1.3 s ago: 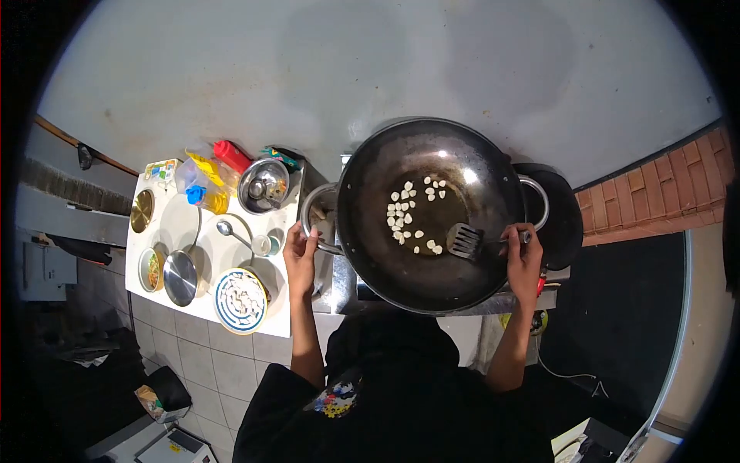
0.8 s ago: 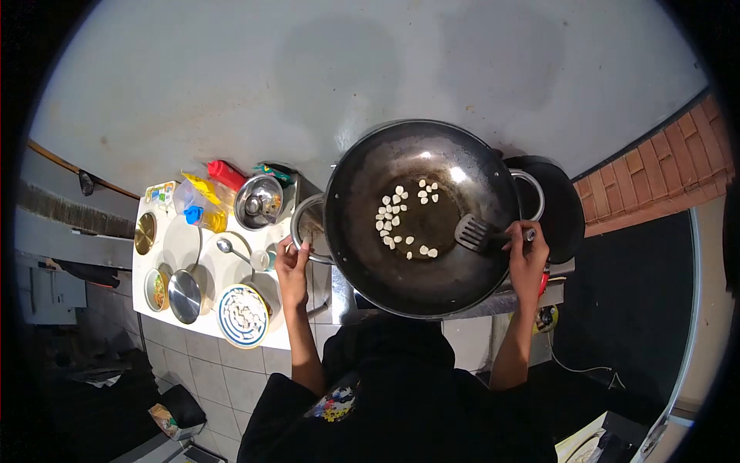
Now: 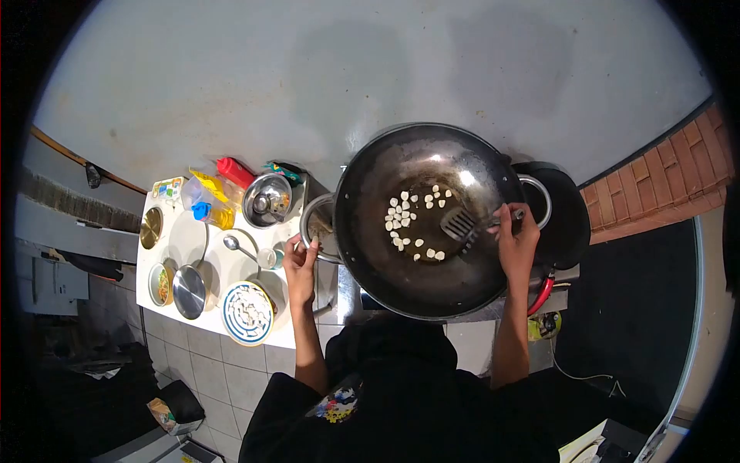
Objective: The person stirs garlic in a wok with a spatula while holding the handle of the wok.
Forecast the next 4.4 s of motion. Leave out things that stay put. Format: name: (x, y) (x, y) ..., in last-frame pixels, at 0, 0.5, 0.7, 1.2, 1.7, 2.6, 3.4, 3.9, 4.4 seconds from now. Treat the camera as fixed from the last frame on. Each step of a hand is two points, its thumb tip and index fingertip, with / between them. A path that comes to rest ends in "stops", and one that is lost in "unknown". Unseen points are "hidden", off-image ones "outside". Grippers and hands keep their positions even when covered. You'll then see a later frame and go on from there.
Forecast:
black slotted spatula: (472, 223) (468, 216) (476, 226) (479, 231) (469, 212) (476, 223) (464, 210) (477, 217) (472, 215)
right hand: (504, 206)/(503, 210) (505, 205)/(503, 208) (511, 207)/(508, 210) (511, 210)/(511, 214) (497, 200)/(496, 204) (502, 204)/(502, 207) (492, 200)/(489, 203) (506, 202)/(505, 203) (498, 212)/(496, 211)

